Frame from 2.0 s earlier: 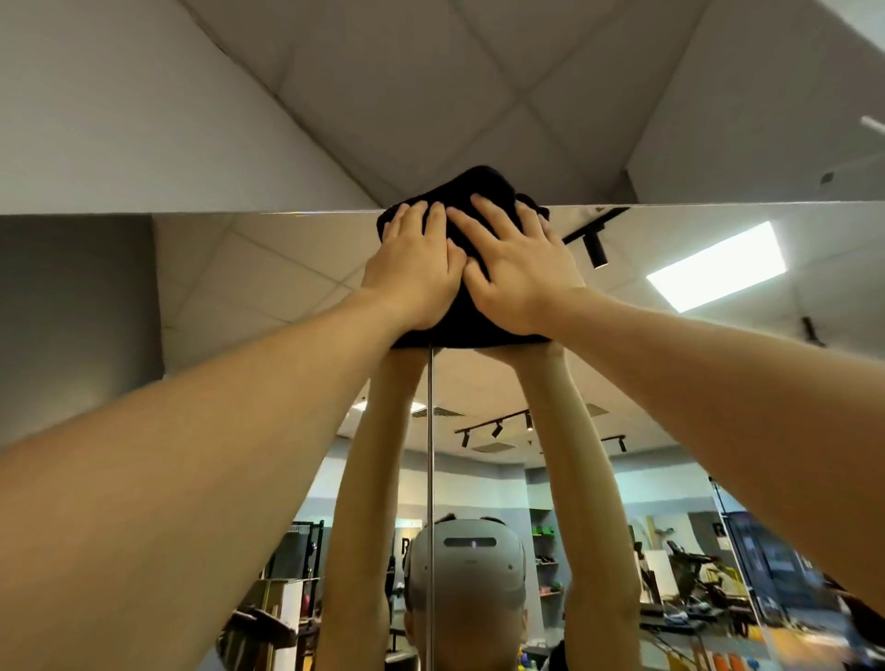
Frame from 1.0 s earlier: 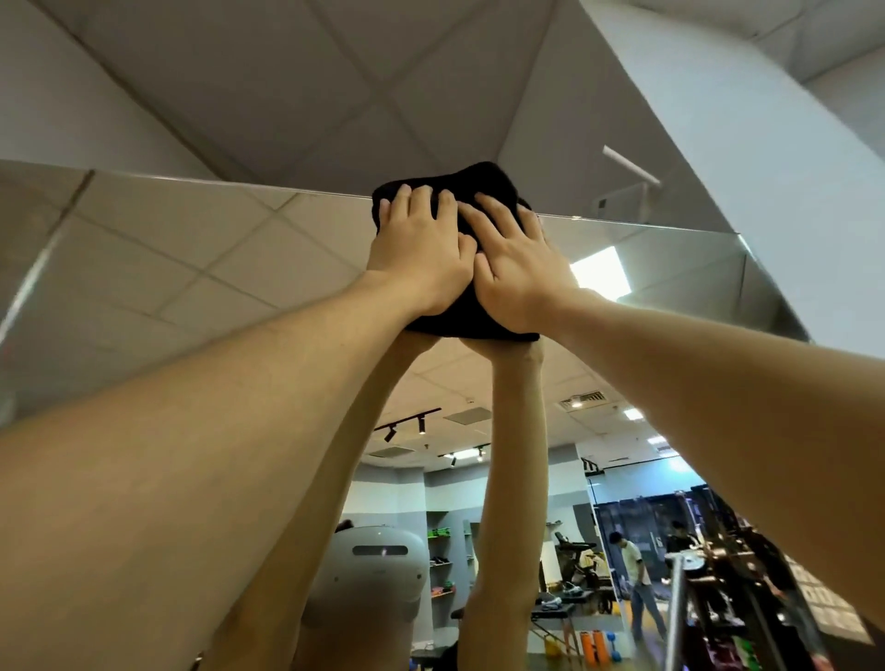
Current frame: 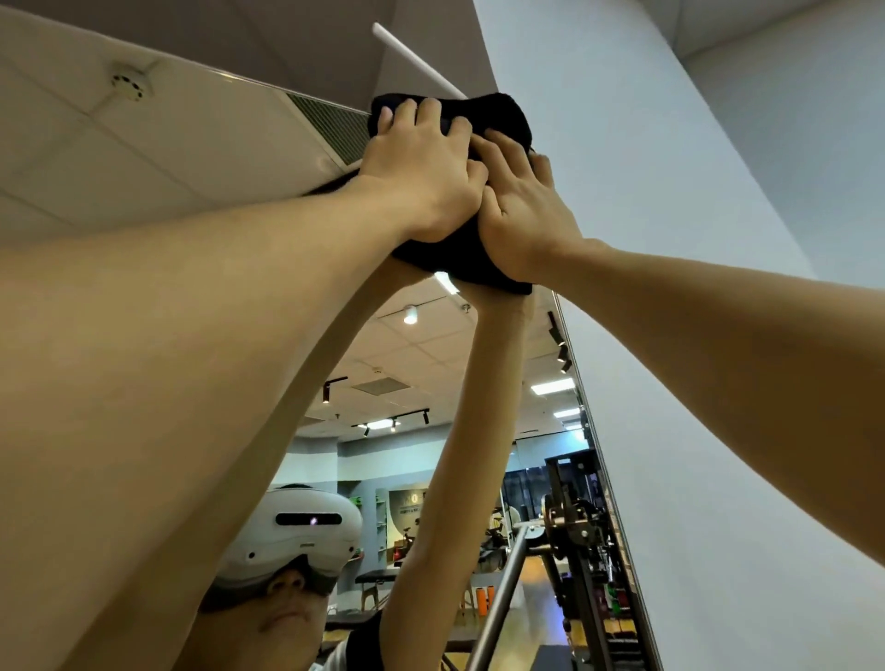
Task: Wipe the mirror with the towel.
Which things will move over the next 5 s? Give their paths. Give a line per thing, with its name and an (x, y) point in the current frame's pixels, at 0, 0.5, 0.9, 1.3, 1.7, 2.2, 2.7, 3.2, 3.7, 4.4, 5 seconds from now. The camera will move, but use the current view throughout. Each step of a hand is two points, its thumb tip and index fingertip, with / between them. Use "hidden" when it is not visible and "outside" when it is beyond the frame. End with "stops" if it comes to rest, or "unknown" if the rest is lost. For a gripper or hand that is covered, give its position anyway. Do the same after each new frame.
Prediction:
black towel: (458, 191) (487, 233) (513, 304) (506, 303) (398, 282) (23, 236) outside hidden hidden hidden hidden
left hand: (469, 155)/(453, 126) (487, 217)/(478, 166) (514, 296)/(502, 229) (497, 298)/(488, 226) (374, 279)/(371, 198) outside outside unknown
right hand: (483, 182)/(467, 134) (510, 238)/(492, 182) (535, 323)/(520, 252) (520, 326)/(511, 245) (397, 312)/(397, 221) outside/(8, 155) outside unknown

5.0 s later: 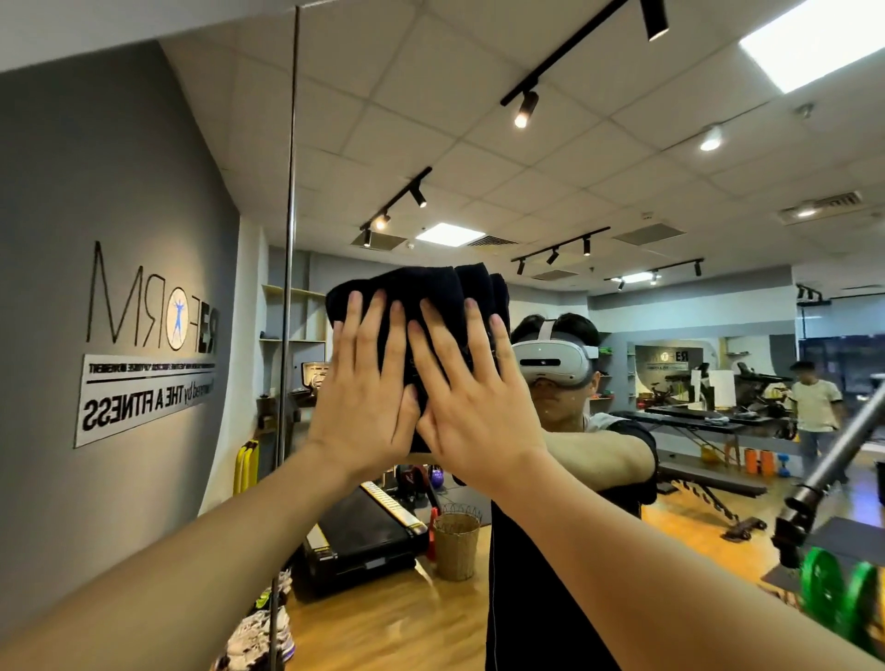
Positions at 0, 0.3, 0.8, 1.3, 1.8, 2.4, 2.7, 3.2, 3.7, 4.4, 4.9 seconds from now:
black towel: (418, 354) (530, 363) (822, 373) outside outside outside (692, 283) (430, 343) (334, 438) (435, 480) (636, 507)
left hand: (411, 382)/(394, 308) (525, 394)/(504, 312) (827, 417)/(801, 317) outside outside (871, 272)/(865, 183) (655, 304)/(648, 222) (404, 361)/(390, 290) (305, 458)/(299, 389) (431, 508)/(412, 430) (634, 546)/(614, 456)
right hand: (423, 395)/(425, 320) (541, 406)/(539, 325) (844, 428)/(843, 334) outside outside outside (688, 325)/(691, 237) (409, 380)/(421, 304) (320, 487)/(322, 408) (445, 517)/(443, 448) (656, 548)/(656, 473)

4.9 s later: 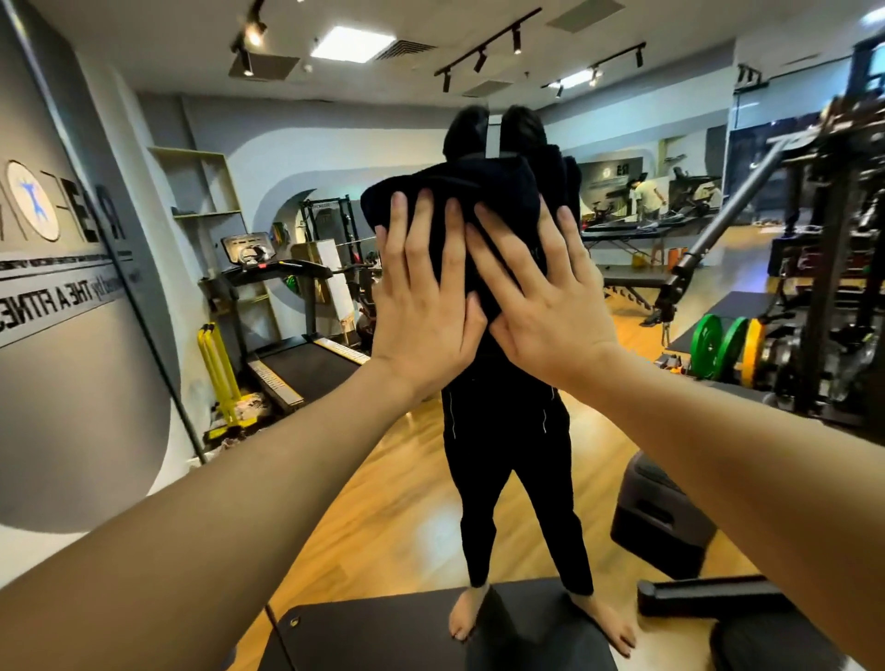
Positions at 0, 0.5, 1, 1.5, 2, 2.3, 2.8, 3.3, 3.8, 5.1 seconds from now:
black towel: (469, 252) (646, 216) (818, 184) outside outside outside outside (833, 303) (613, 322) (237, 376)
left hand: (470, 287)/(444, 206) (647, 260)/(633, 171) (813, 231)/(810, 133) outside outside outside (873, 345)/outside (789, 353)/(809, 262) (587, 361)/(585, 284) (214, 407)/(192, 348)
right hand: (490, 285)/(484, 216) (664, 256)/(670, 184) (834, 223)/(848, 146) outside outside outside (864, 342)/outside (789, 348)/(820, 270) (594, 367)/(604, 291) (237, 415)/(211, 354)

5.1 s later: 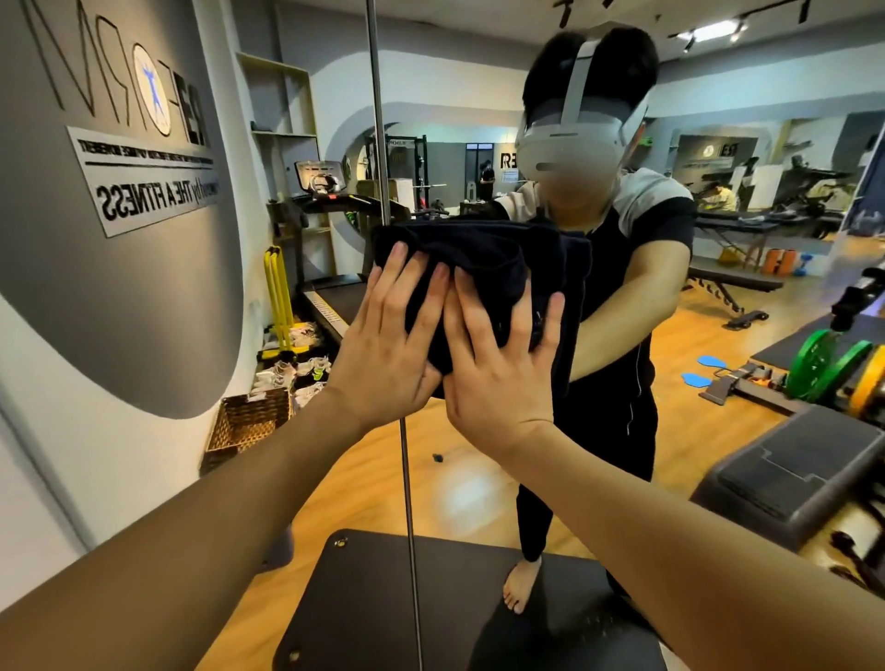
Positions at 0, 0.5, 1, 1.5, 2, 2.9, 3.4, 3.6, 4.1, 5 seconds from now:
black towel: (476, 307) (444, 362) (455, 412) (582, 438) (859, 474) outside outside outside outside (598, 520)
left hand: (443, 338)/(437, 264) (413, 399)/(406, 332) (439, 457)/(433, 391) (578, 496)/(572, 421) (842, 543)/(861, 457) outside outside outside outside (544, 556)/(571, 510)
right hand: (457, 351)/(458, 276) (430, 411)/(426, 343) (452, 466)/(448, 407) (599, 490)/(592, 435) (884, 540)/outside outside outside outside outside (570, 607)/(573, 529)

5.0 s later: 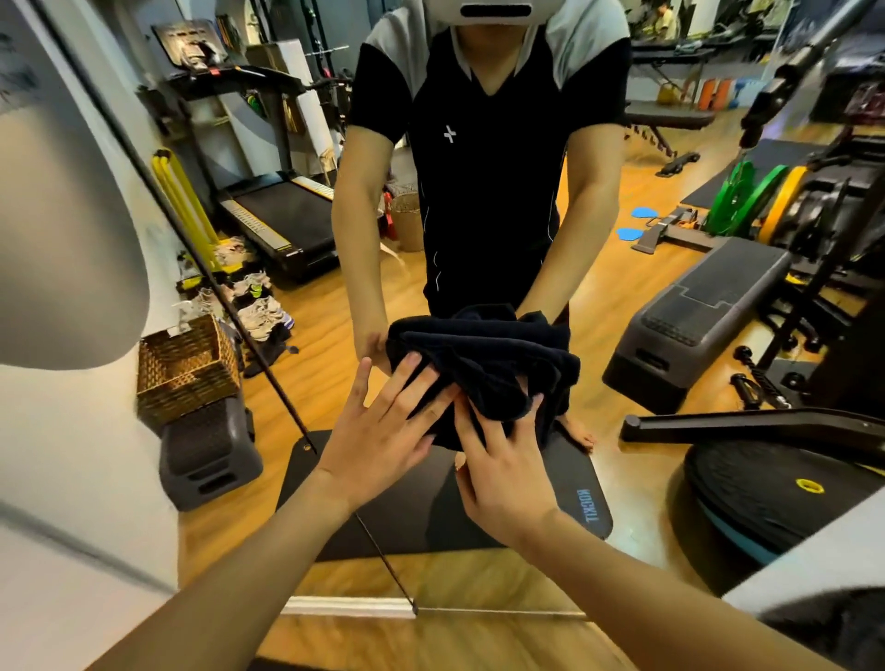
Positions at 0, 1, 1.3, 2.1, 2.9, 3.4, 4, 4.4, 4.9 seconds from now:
black towel: (481, 376) (388, 403) (390, 400) (395, 423) (398, 409) (396, 407) (384, 448) (493, 455) (636, 430)
left hand: (431, 420)/(447, 372) (380, 435)/(359, 383) (374, 431)/(357, 385) (393, 445)/(361, 393) (381, 422)/(353, 388) (381, 427)/(352, 394) (380, 464)/(351, 431) (484, 477)/(477, 440) (616, 455)/(626, 405)
right hand: (462, 459)/(457, 390) (396, 434)/(389, 395) (384, 433)/(379, 393) (385, 445)/(367, 386) (386, 426)/(367, 387) (387, 431)/(366, 394) (384, 478)/(365, 450) (501, 471)/(490, 440) (633, 443)/(646, 405)

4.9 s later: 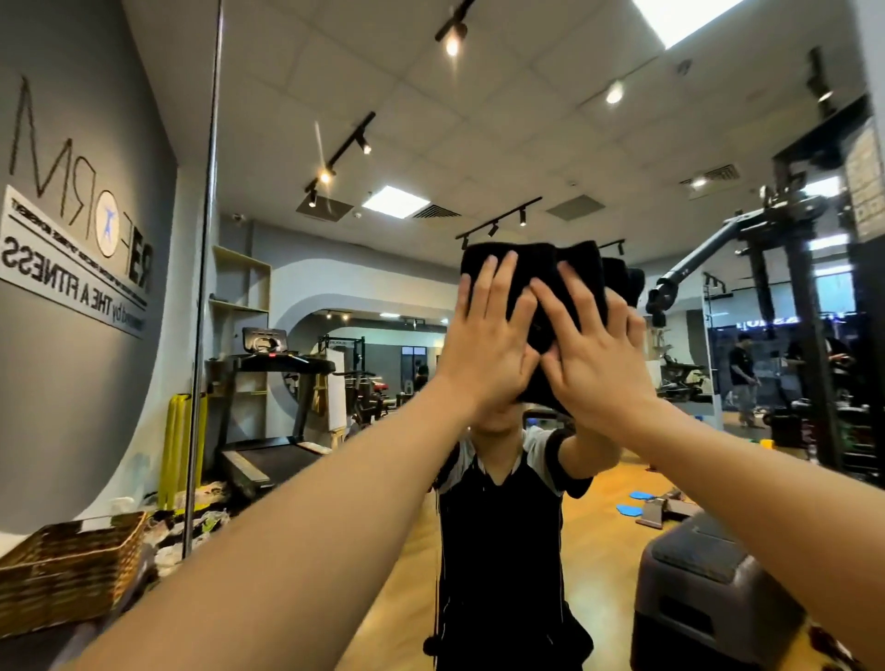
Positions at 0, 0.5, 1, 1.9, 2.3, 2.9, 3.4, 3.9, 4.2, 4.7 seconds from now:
black towel: (543, 322) (404, 400) (655, 340) (841, 483) (714, 486) (405, 476) (218, 518) (267, 604) (375, 625) (646, 635)
left hand: (528, 350)/(526, 294) (390, 434)/(382, 384) (679, 381)/(647, 327) (823, 538)/(818, 463) (671, 539)/(679, 464) (360, 522)/(374, 456) (196, 573)/(186, 501) outside/(242, 597) outside/(351, 616) outside/(621, 623)
right hand: (548, 349)/(542, 286) (413, 439)/(398, 373) (692, 371)/(664, 307) (850, 548)/(837, 460) (702, 550)/(703, 463) (388, 540)/(388, 455) (194, 582)/(194, 503) outside/(258, 599) outside/(364, 617) outside/(642, 623)

